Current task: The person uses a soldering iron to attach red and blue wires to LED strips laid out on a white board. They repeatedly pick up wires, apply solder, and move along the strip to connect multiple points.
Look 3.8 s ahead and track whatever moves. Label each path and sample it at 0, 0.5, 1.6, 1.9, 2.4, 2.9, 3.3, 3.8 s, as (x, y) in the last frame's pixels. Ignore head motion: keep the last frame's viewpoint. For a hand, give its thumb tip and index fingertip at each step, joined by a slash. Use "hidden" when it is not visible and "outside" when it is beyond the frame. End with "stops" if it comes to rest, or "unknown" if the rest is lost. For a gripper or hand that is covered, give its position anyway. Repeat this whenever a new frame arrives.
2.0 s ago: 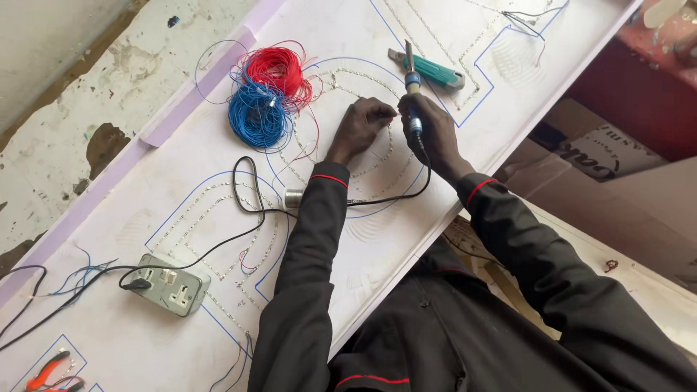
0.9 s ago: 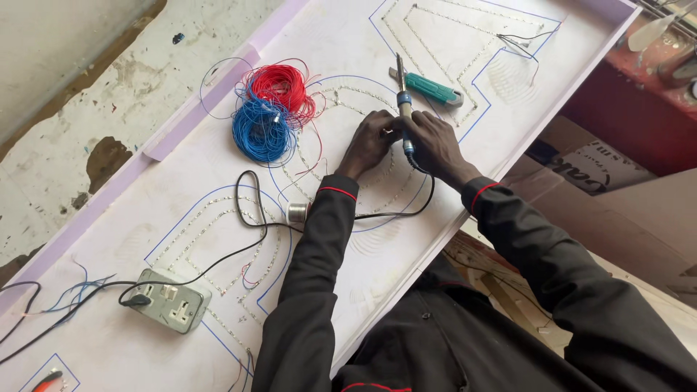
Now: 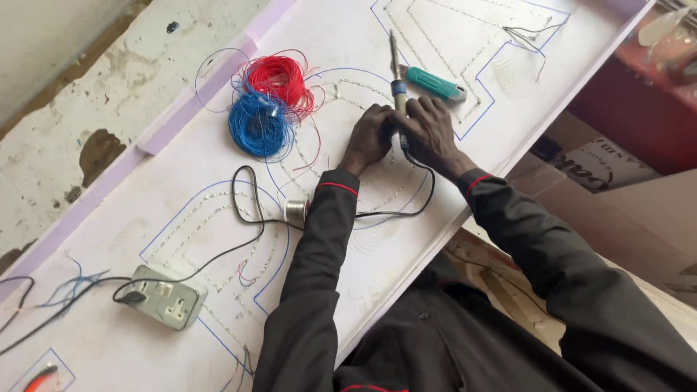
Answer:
soldering iron with blue collar: (399, 88) (439, 85) (351, 99) (345, 124) (340, 137) (337, 153) (341, 149) (341, 162)
left hand: (392, 114)/(396, 120) (394, 122)/(401, 115) (370, 118)/(368, 114) (347, 142)/(349, 139) (339, 154)/(339, 152) (334, 161)/(336, 158) (337, 164)/(339, 160) (337, 174)/(339, 176)
right hand: (400, 110)/(389, 106) (429, 114)/(423, 111) (401, 125)/(406, 79) (394, 130)/(387, 121) (387, 127)/(386, 122) (387, 133)/(384, 128) (391, 137)/(386, 132) (389, 131)/(388, 130)

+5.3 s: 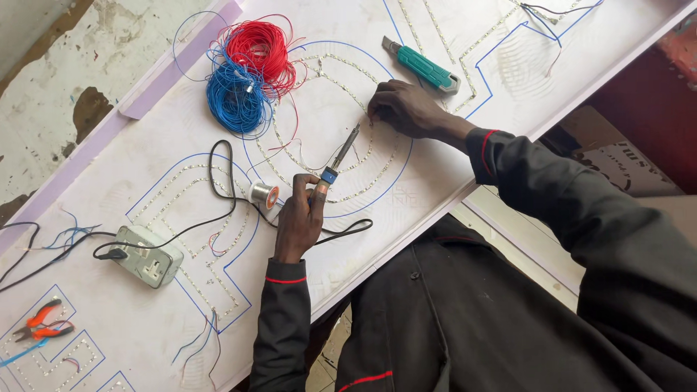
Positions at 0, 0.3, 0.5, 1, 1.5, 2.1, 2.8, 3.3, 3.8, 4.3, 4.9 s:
soldering iron with blue collar: (329, 175) (333, 173) (334, 172) (332, 173) (334, 175) (338, 176) (342, 164) (345, 155) (346, 153) (343, 154) (339, 155)
left hand: (319, 187)/(317, 183) (322, 182)/(322, 180) (326, 182)/(323, 179) (325, 183)/(320, 183) (329, 186)/(323, 184) (335, 189)/(326, 186) (329, 177)/(322, 176) (332, 166)/(324, 166) (332, 164)/(325, 163) (329, 166)/(322, 163) (324, 167)/(318, 163)

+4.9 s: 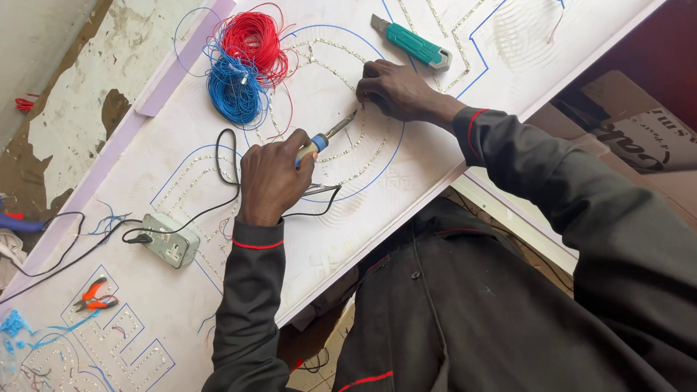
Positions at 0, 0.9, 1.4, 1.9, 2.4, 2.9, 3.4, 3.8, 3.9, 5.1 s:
soldering iron with blue collar: (319, 143) (318, 139) (292, 113) (277, 114) (290, 116) (323, 102) (330, 104) (327, 96) (306, 91) (369, 51)
coil of red wire: (253, 41) (253, 41) (253, 41) (253, 41) (253, 41) (253, 41) (253, 41) (253, 41) (251, 49) (250, 66)
left hand: (305, 155)/(299, 151) (308, 153)/(299, 149) (290, 132)/(283, 129) (283, 135)/(281, 127) (263, 150)/(268, 136) (249, 103)/(238, 83) (271, 93)/(283, 77) (268, 92)/(264, 93) (269, 97)/(264, 99) (221, 25)/(226, 50)
right hand: (365, 95)/(362, 100) (366, 95)/(356, 92) (372, 80)/(366, 86) (328, 129)/(327, 129) (284, 152)/(291, 149) (322, 136)/(326, 132) (319, 139)/(326, 135) (313, 132)/(319, 127) (285, 121)/(292, 105) (337, 78)/(346, 86)

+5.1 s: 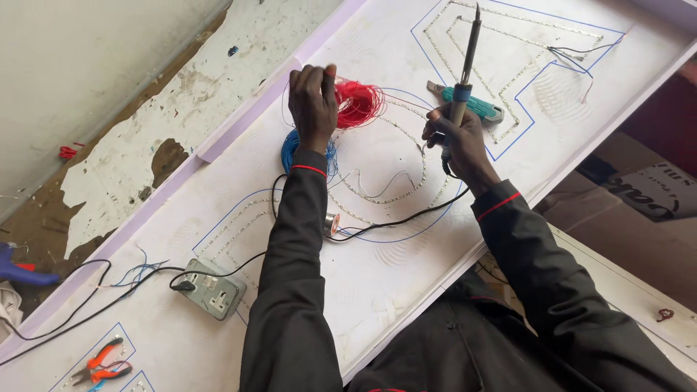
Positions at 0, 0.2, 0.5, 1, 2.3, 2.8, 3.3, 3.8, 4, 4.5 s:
soldering iron with blue collar: (462, 94) (464, 98) (490, 96) (446, 106) (430, 80) (476, 52) (467, 64) (466, 74) (376, 115) (373, 126)
coil of red wire: (355, 103) (364, 59) (422, 31) (416, 36) stops
coil of blue wire: (298, 154) (298, 154) (298, 154) (310, 146) (297, 156) (276, 133) (298, 151) (298, 151) (298, 151) (306, 151)
left hand: (335, 70)/(330, 92) (329, 44)/(339, 61) (400, 64)/(405, 22) (340, 133)/(325, 111) (290, 162)/(285, 140) (291, 161)/(304, 146) (344, 149)/(345, 146) (340, 145)/(340, 146) (350, 147)/(352, 148) (345, 157)/(346, 156)
right hand: (429, 115)/(434, 123) (430, 118)/(437, 125) (451, 105)/(461, 89) (419, 123)/(422, 116) (401, 106)/(400, 98) (440, 76)/(447, 73) (435, 80)/(438, 76) (447, 91)/(449, 84) (369, 141)/(368, 131) (370, 158)/(370, 158)

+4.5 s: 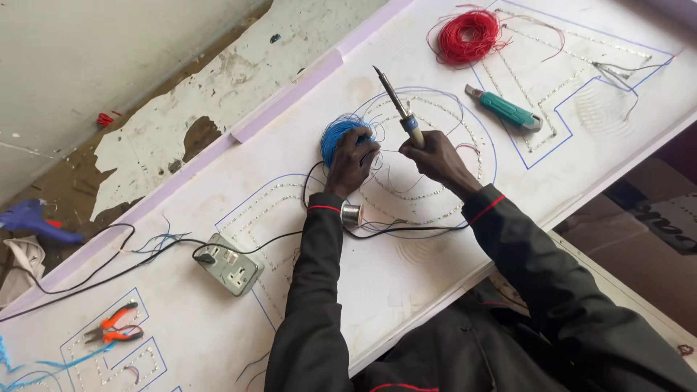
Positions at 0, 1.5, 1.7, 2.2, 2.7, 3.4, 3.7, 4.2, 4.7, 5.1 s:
soldering iron with blue collar: (409, 123) (439, 112) (432, 107) (456, 188) (427, 105) (474, 95) (471, 99) (471, 100) (486, 97) (489, 104)
coil of blue wire: (342, 140) (352, 148) (355, 148) (358, 140) stops
left hand: (376, 152)/(378, 151) (361, 112)/(368, 108) (372, 111)/(374, 109) (362, 96)/(362, 80) (405, 128)/(401, 80) (389, 134)/(392, 131) (390, 138)/(394, 131) (401, 127)/(404, 127) (397, 123)/(399, 121) (396, 125)/(398, 125)
right hand: (403, 155)/(402, 155) (421, 129)/(419, 121) (411, 127)/(409, 122) (464, 216)/(458, 213) (407, 123)/(411, 119) (447, 110)/(449, 113) (446, 114)/(449, 117) (448, 113)/(450, 116) (479, 108)/(483, 98) (483, 123)/(487, 113)

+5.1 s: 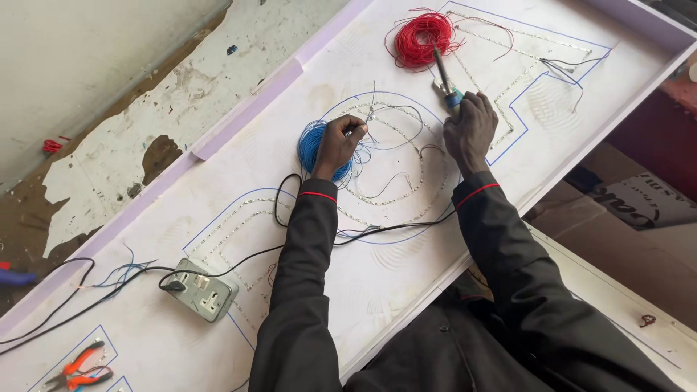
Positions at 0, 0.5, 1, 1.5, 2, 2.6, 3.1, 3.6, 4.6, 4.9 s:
soldering iron with blue collar: (453, 100) (438, 101) (406, 115) (399, 127) (401, 117) (400, 124) stops
teal utility knife: (456, 105) (431, 96) (383, 124) (379, 136) (379, 126) (380, 132) stops
left hand: (364, 127)/(366, 127) (366, 122)/(367, 123) (360, 118)/(364, 119) (351, 121)/(356, 120) (349, 113)/(356, 110) (352, 120)/(358, 112) (354, 127)/(360, 117) (354, 124)/(363, 115) (354, 130)/(363, 118) (350, 120)/(360, 119)
right hand: (449, 120)/(452, 109) (442, 117)/(441, 103) (388, 141)/(390, 133) (386, 153)/(386, 146) (385, 147)/(387, 141) (388, 148)/(388, 139) (392, 149)/(393, 141) (392, 146)/(392, 139) stops

